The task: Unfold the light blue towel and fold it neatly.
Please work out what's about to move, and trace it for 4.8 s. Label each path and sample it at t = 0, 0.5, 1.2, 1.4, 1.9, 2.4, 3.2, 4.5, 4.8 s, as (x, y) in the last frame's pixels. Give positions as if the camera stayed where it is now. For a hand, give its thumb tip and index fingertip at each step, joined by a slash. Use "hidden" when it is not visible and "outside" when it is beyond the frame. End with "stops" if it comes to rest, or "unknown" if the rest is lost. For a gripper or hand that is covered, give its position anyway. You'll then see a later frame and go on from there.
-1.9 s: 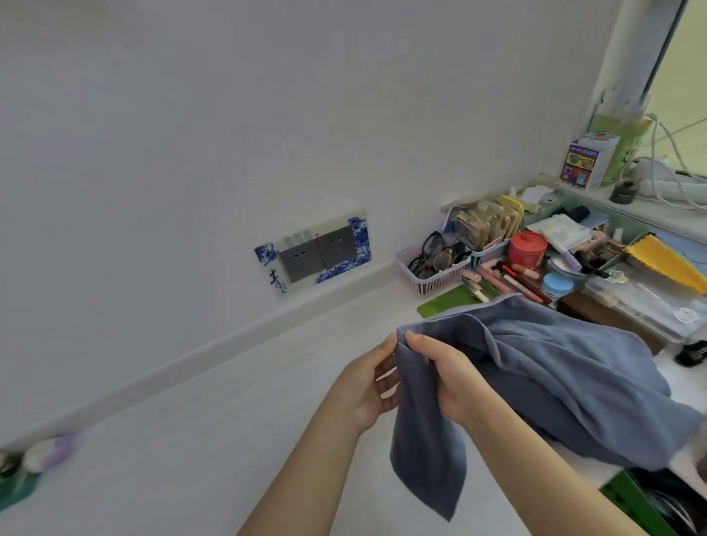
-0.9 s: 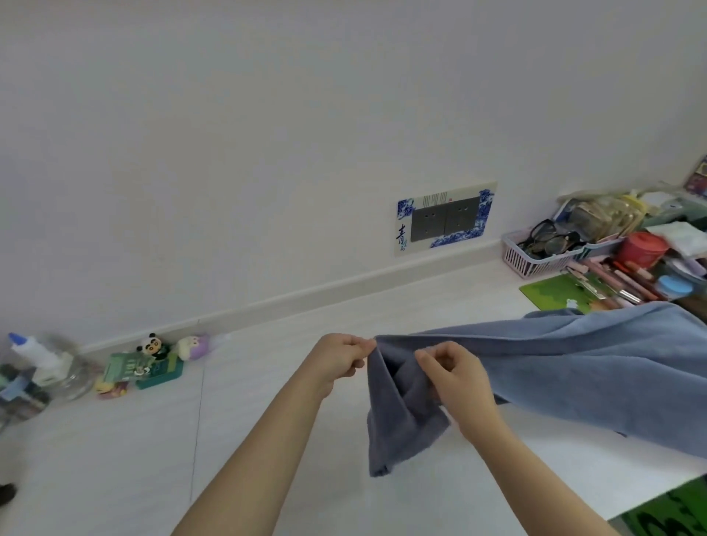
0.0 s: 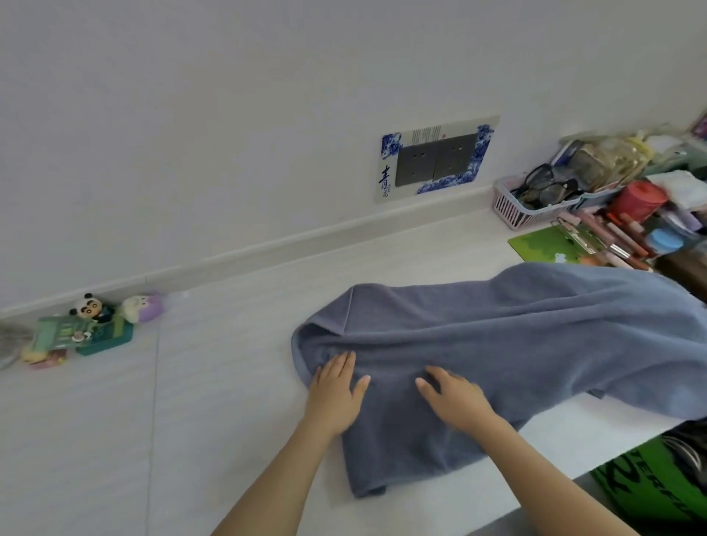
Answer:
light blue towel: (508, 354) (403, 396) (342, 427) (341, 427) (341, 433) (397, 393) (426, 369) (634, 336) (634, 336)
crumpled dark gray towel: hidden hidden hidden hidden (547, 336) (531, 318) (540, 307) outside outside
left hand: (363, 372)/(348, 345) (226, 428)/(209, 404) (238, 471)/(228, 429) (219, 478)/(207, 429) (409, 371)/(393, 331) (498, 303)/(494, 309) (484, 288)/(473, 310) (706, 213)/(689, 229) outside
right hand: (419, 377)/(428, 365) (299, 424)/(296, 405) (309, 438)/(331, 384) (302, 432)/(315, 378) (470, 375)/(468, 352) (547, 311)/(524, 311) (552, 262)/(536, 285) outside outside

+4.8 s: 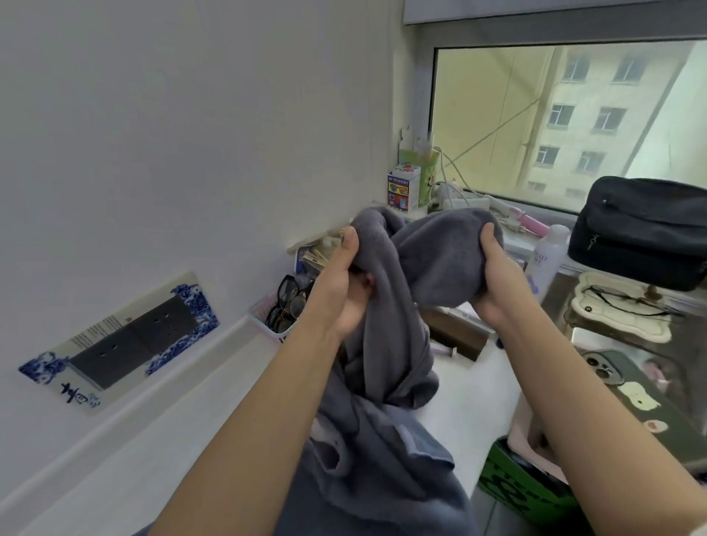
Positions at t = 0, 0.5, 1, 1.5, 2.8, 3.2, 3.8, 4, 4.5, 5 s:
light blue towel: (359, 486) (359, 486) (359, 486) outside outside outside outside stops
crumpled dark gray towel: (407, 282) (403, 351) (387, 341) stops
left hand: (355, 229)/(385, 242) (373, 324)/(374, 331) (294, 415)/(299, 413) outside outside unknown
right hand: (482, 222)/(462, 240) (412, 316)/(402, 332) (402, 407)/(406, 401) outside outside outside outside outside outside outside

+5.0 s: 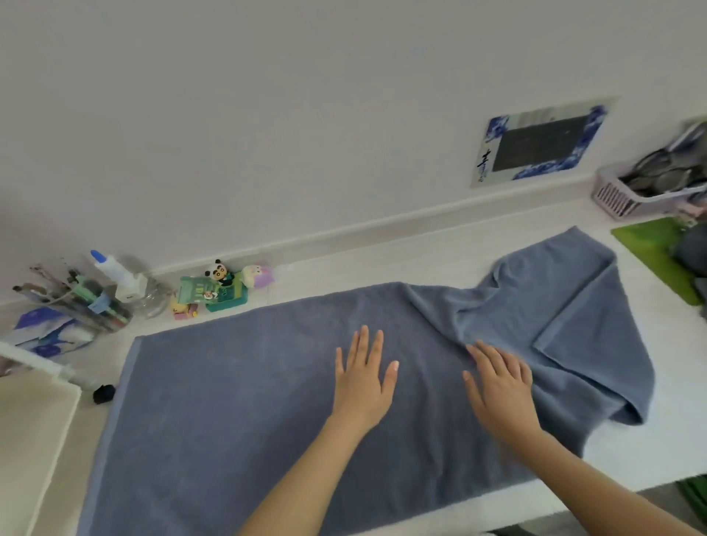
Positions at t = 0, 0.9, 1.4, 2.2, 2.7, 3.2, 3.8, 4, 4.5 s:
light blue towel: (381, 398) (431, 349) (435, 345) (611, 283) (588, 308) (436, 341) (380, 354) (367, 362) (355, 362)
left hand: (394, 361)/(378, 324) (599, 323)/(579, 323) (603, 297)/(596, 310) outside outside (384, 382)/(399, 412) (279, 434)/(292, 447) (261, 439)/(270, 450) (266, 435)/(256, 443)
right hand: (468, 370)/(472, 355) (633, 280)/(628, 274) (611, 236)/(606, 249) outside outside/(672, 87) (362, 224)/(374, 243) (292, 297)/(295, 273) (295, 317)/(284, 306) (291, 298)/(288, 285)

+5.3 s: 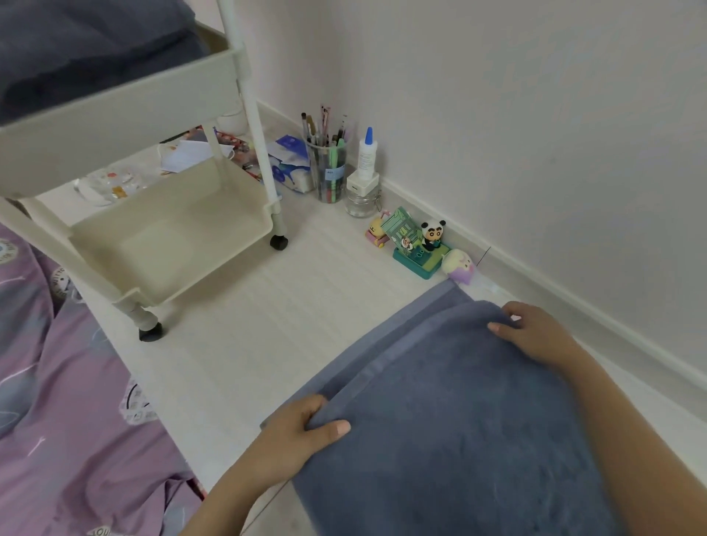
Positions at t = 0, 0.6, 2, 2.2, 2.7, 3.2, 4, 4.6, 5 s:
light blue towel: (453, 437) (431, 419) (530, 535) stops
left hand: (352, 420)/(333, 431) (298, 363)/(290, 378) (352, 495)/(358, 434) (364, 516)/(376, 457) outside/(407, 488) outside/(479, 503) outside/(590, 516) (593, 477)/(589, 425) (579, 422)/(563, 375)
right hand: (489, 325)/(499, 330) (457, 280)/(459, 281) outside outside outside outside outside (662, 527)/(666, 488) (663, 528)/(670, 490)

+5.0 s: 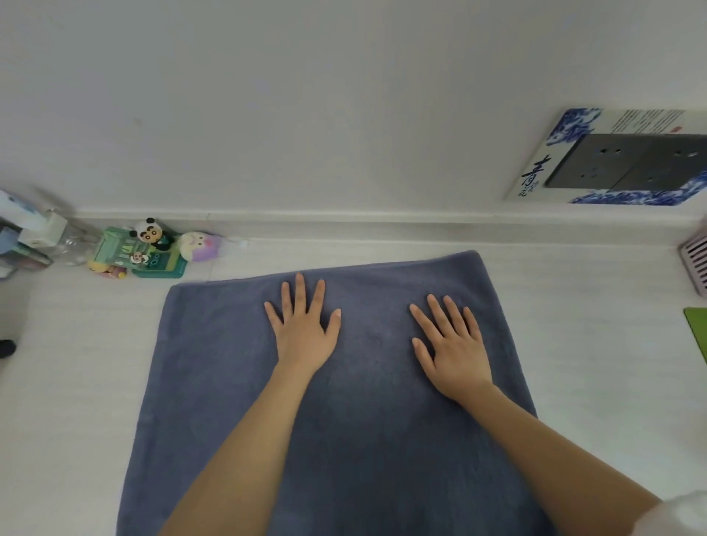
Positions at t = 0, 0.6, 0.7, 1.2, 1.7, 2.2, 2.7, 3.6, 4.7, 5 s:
light blue towel: (331, 403) (331, 403) (331, 403) (361, 438) (428, 452) (426, 440) (387, 417) (403, 403) (394, 409) (394, 409)
left hand: (338, 308)/(319, 278) (223, 406)/(199, 385) (215, 415)/(178, 398) (189, 411)/(178, 402) (371, 430)/(349, 380) (326, 442)/(327, 409) (343, 461)/(345, 432) (357, 344)/(361, 343) (306, 466)/(317, 431) (296, 458)/(313, 433)
right hand: (416, 336)/(418, 305) (385, 405)/(379, 375) (354, 419)/(348, 388) (322, 435)/(324, 400) (419, 436)/(403, 419) (381, 472)/(401, 446) (439, 464)/(453, 451) (476, 429)/(478, 442) (397, 528)/(404, 511) outside/(392, 531)

